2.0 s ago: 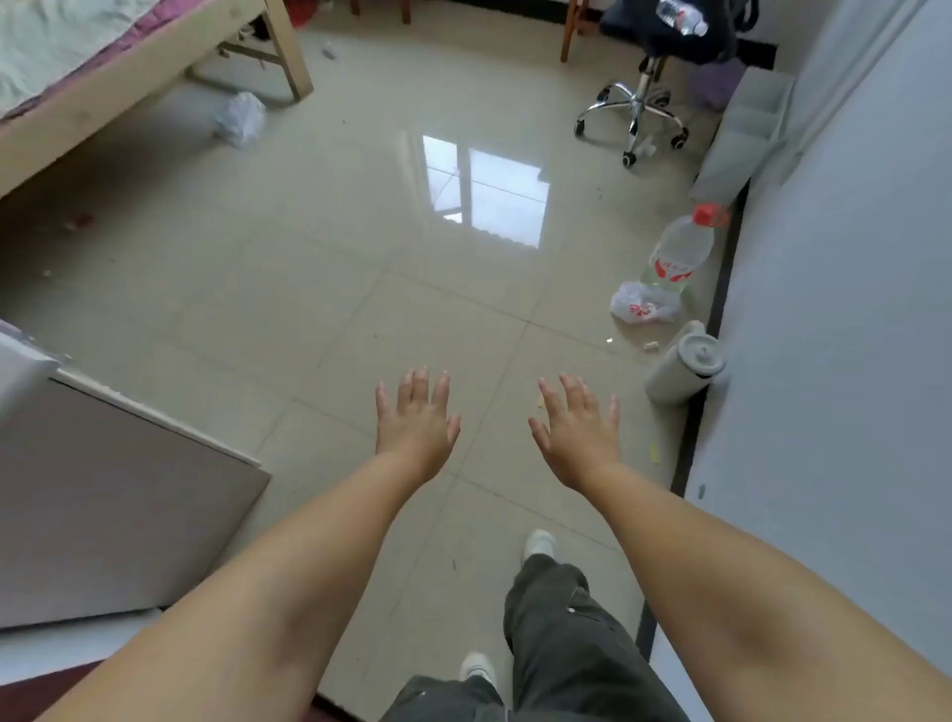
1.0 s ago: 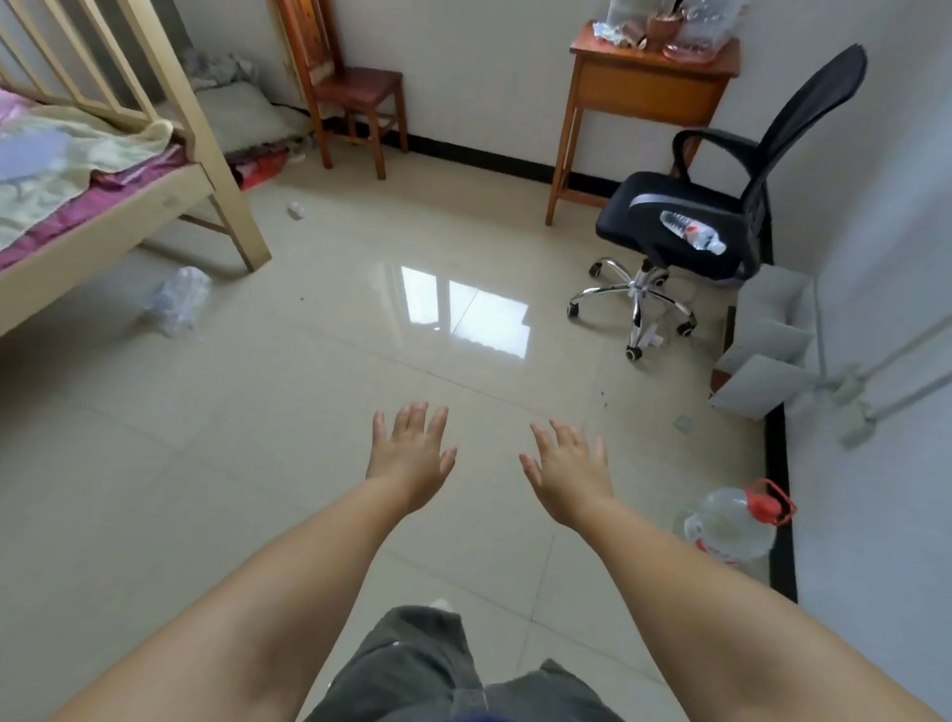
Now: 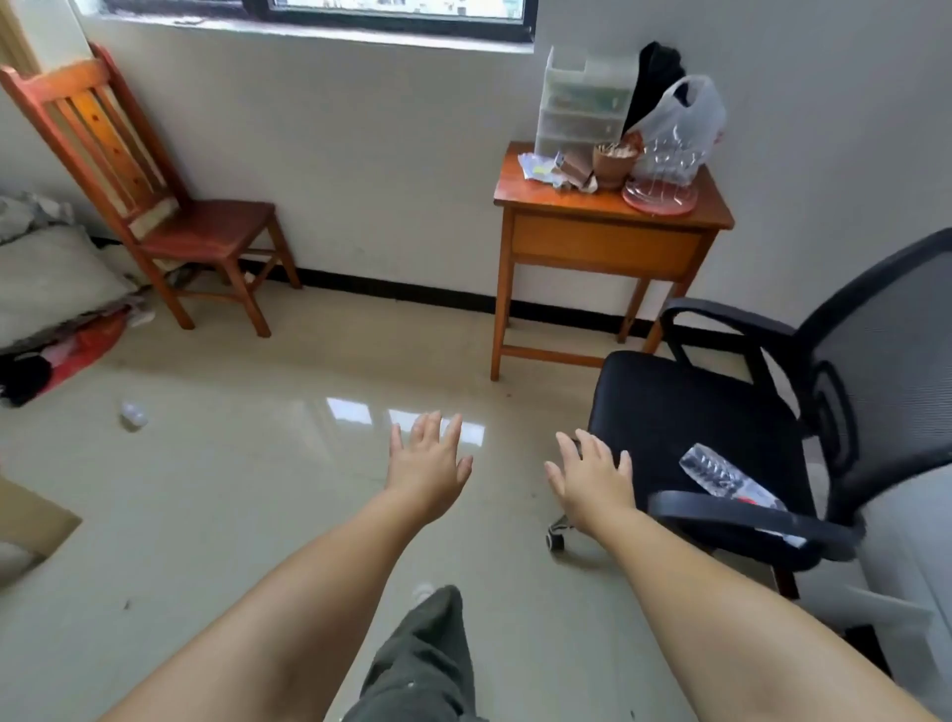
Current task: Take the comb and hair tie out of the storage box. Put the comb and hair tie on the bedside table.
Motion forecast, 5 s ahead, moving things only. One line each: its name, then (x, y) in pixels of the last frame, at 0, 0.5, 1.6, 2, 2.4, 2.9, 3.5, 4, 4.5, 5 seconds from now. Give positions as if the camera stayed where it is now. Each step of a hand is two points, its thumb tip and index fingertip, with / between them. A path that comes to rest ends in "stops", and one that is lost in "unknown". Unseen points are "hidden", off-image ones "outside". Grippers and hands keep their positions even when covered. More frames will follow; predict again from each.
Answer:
translucent plastic storage box drawer: (585, 98) (585, 98) (586, 109) (584, 118) (584, 128) (584, 128) (584, 128) (584, 128) hidden hidden
teal wide-tooth comb: hidden hidden hidden (578, 108) (575, 90) (577, 121) (589, 101) (468, 112) (216, 271) outside
teal rat-tail comb: hidden hidden hidden (579, 99) (579, 83) (579, 114) (588, 92) (472, 99) (214, 247) outside
beige scrunchie hair tie: hidden hidden hidden (557, 107) (557, 107) (556, 125) (561, 88) (430, 122) (171, 320) outside
left hand: (465, 449)/(454, 410) (504, 243)/(500, 225) (551, 76)/(553, 80) (550, 77)/(555, 79) (560, 91)/(560, 96) (548, 114)/(554, 113) (551, 83)/(551, 84) (425, 125)/(431, 123) (159, 318)/(170, 310) outside
right hand: (552, 458)/(561, 430) (561, 256)/(572, 248) (577, 115)/(574, 108) (576, 127)/(573, 128) (588, 96)/(582, 98) (585, 124)/(592, 122) (587, 107)/(592, 105) (473, 116)/(470, 122) (227, 282)/(226, 288) outside

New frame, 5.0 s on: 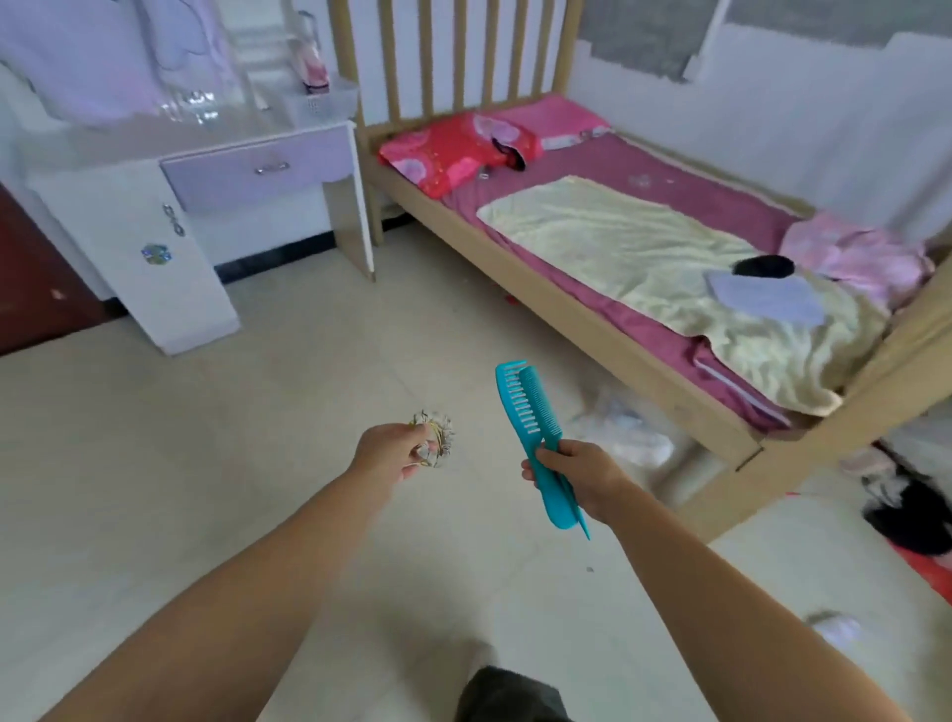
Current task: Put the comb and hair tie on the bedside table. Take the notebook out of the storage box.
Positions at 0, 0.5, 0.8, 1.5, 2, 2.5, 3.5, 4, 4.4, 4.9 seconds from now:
teal wide-tooth comb: (535, 444) (341, 233) (296, 172) (255, 109) (246, 122) (243, 121) (243, 121) hidden hidden hidden
teal rat-tail comb: (552, 441) (346, 221) (298, 159) (257, 98) (242, 107) (249, 102) (229, 88) hidden hidden hidden
beige scrunchie hair tie: (431, 438) (270, 262) (236, 185) (217, 111) (225, 126) (224, 127) (224, 127) hidden hidden hidden
left hand: (428, 434)/(433, 439) (265, 254)/(268, 258) (233, 178)/(233, 181) (217, 109)/(214, 108) (221, 124)/(220, 124) (209, 134)/(201, 131) (264, 127)/(281, 125) (237, 237)/(263, 242) (159, 415)/(182, 437) outside
right hand: (537, 454)/(531, 454) (346, 243)/(346, 248) (298, 180)/(304, 190) (257, 115)/(263, 123) (249, 130)/(252, 135) (262, 124)/(266, 128) (274, 134)/(295, 135) (203, 254)/(224, 268) (69, 460)/(58, 506) outside

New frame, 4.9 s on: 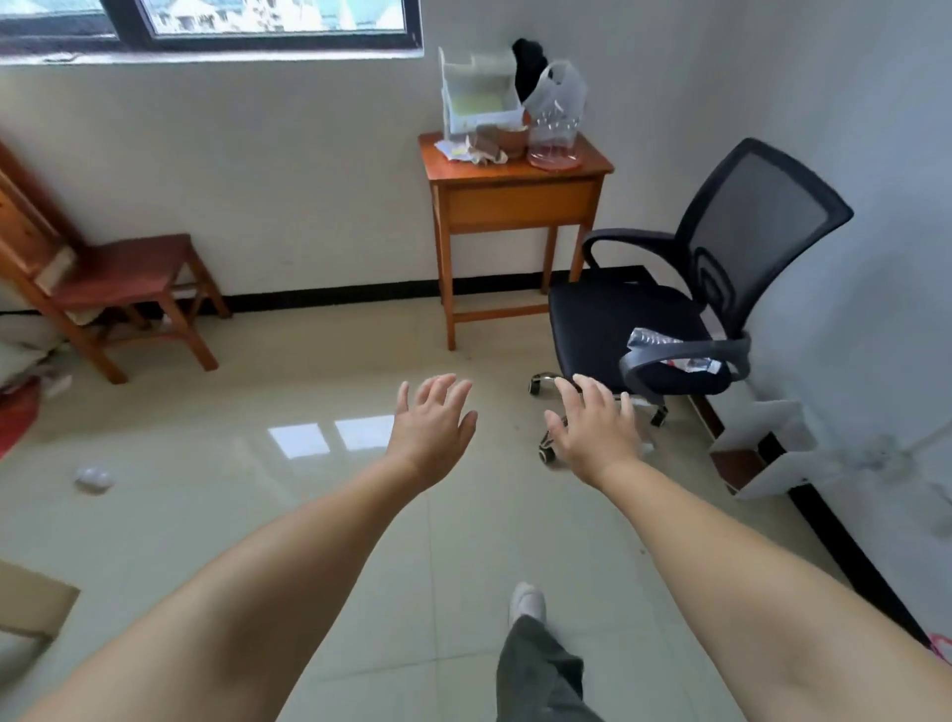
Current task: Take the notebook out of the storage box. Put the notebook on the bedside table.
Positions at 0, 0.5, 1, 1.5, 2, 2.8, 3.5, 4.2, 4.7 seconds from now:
translucent plastic storage box drawer: (482, 109) (482, 109) (482, 109) (482, 109) (482, 109) (473, 96) (494, 73) hidden hidden
green cartoon notebook: (478, 104) (478, 104) (478, 104) (477, 114) (487, 82) (490, 105) (454, 86) (354, 143) (320, 259)
left hand: (469, 409)/(465, 380) (460, 216)/(453, 206) (456, 128)/(454, 119) (460, 128)/(454, 119) (461, 117)/(450, 109) (452, 91)/(444, 92) (452, 99)/(455, 106) (347, 139)/(352, 138) (342, 247)/(340, 246)
right hand: (552, 410)/(561, 377) (534, 211)/(539, 199) (505, 124)/(511, 120) (499, 110)/(506, 111) (504, 72)/(502, 80) (494, 85)/(493, 95) (475, 87)/(470, 85) (366, 117)/(365, 121) (316, 225)/(317, 227)

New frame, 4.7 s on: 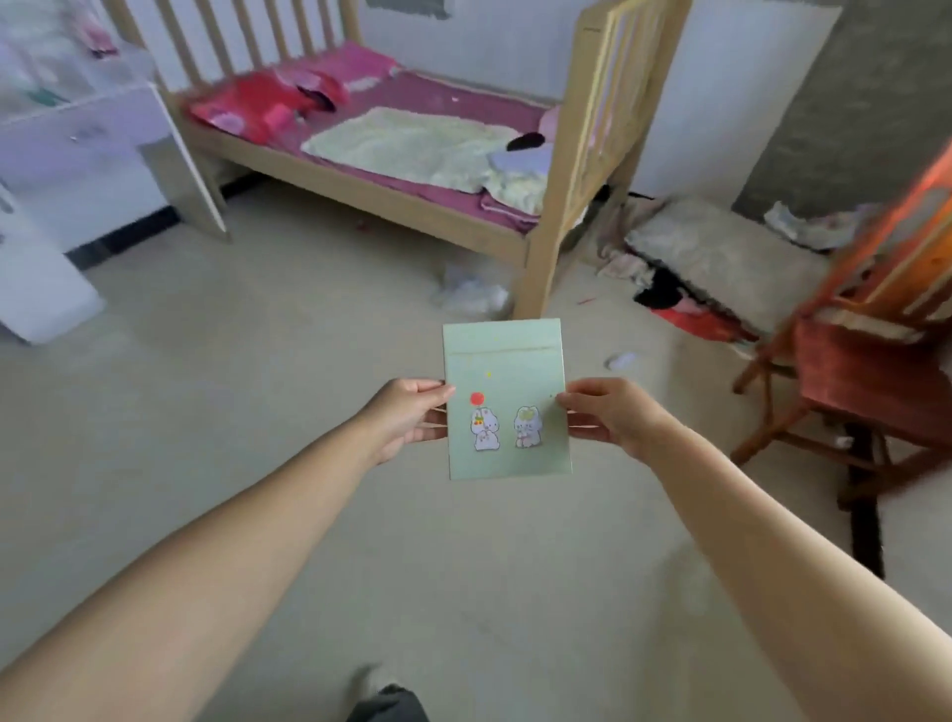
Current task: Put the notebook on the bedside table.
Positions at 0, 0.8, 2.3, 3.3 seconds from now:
green cartoon notebook: (507, 399) (109, 244) outside outside
left hand: (453, 392)/(463, 394) (61, 256)/(68, 256) outside outside
right hand: (559, 400)/(552, 400) (156, 237)/(156, 236) outside outside/(2, 116)

